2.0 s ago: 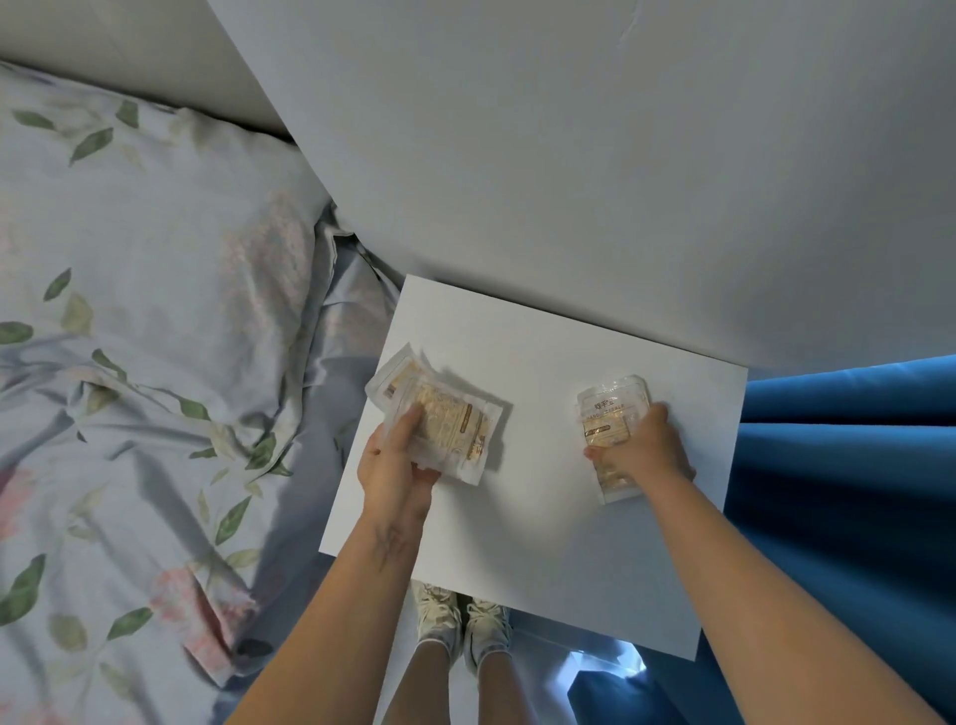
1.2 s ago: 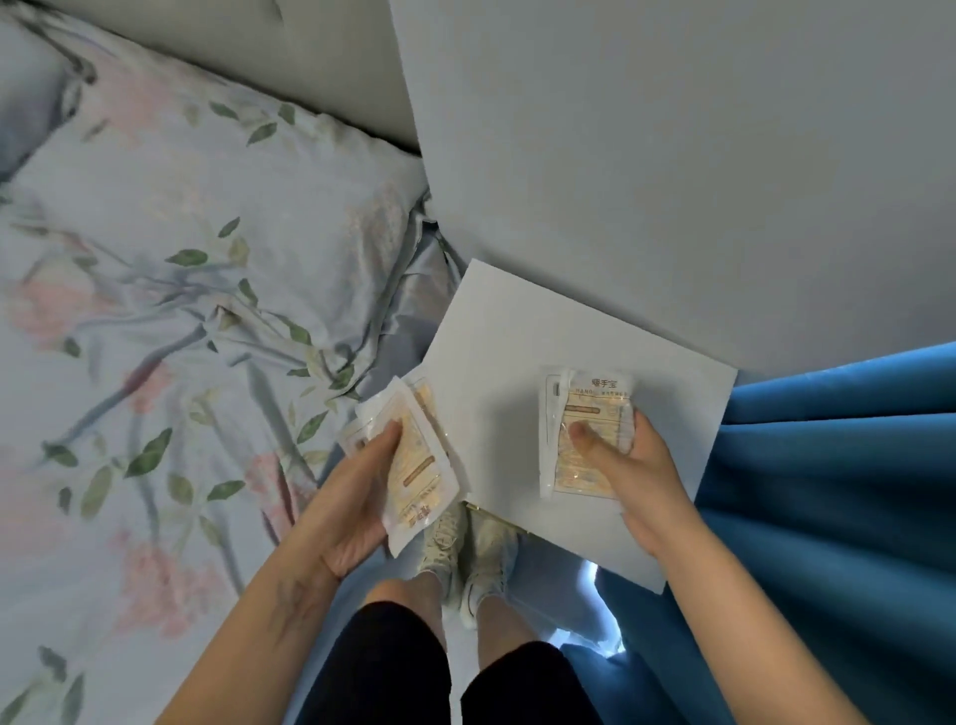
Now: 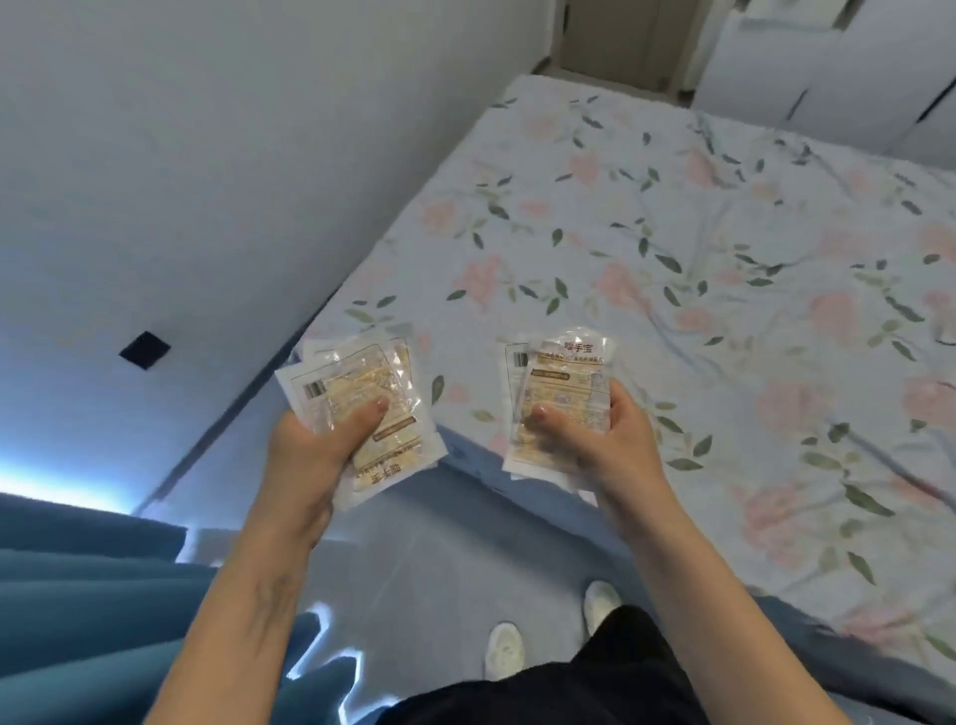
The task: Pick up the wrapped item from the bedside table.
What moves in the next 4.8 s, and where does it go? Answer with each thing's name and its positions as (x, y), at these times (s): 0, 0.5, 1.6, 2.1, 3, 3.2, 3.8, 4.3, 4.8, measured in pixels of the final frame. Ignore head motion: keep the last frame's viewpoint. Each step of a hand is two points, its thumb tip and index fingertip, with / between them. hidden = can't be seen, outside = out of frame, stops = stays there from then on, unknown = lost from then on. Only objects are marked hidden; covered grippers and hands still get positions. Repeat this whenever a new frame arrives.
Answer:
bunch of wrapped cotton swab packets: (366, 414) (199, 274) outside outside outside outside outside outside outside
bunch of wrapped cotton swab packets: (557, 408) (379, 226) (132, 44) outside outside outside outside outside outside
left hand: (388, 400)/(381, 379) (210, 265)/(196, 251) outside outside outside outside outside outside outside
right hand: (535, 411)/(556, 377) (350, 237)/(364, 212) (109, 42)/(127, 26) outside outside outside outside outside outside

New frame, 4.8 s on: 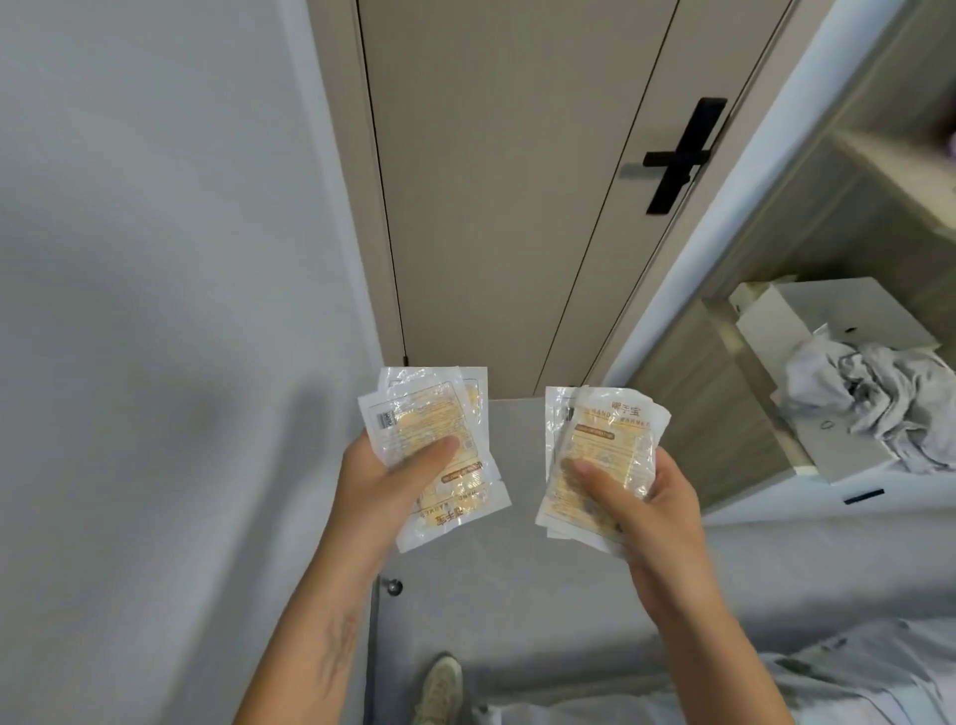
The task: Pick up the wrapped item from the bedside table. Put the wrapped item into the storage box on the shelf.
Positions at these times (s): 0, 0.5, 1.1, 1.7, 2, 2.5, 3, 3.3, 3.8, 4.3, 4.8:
bunch of wrapped cotton swab packets: (436, 451) (693, 313) outside outside outside outside hidden hidden hidden hidden hidden
bunch of wrapped cotton swab packets: (602, 463) (844, 355) outside outside outside outside outside outside outside outside outside
left hand: (452, 443)/(447, 413) (712, 313)/(714, 293) outside outside outside outside outside outside outside outside outside
right hand: (576, 468)/(589, 438) (803, 360)/(823, 347) outside outside outside outside outside outside outside outside outside

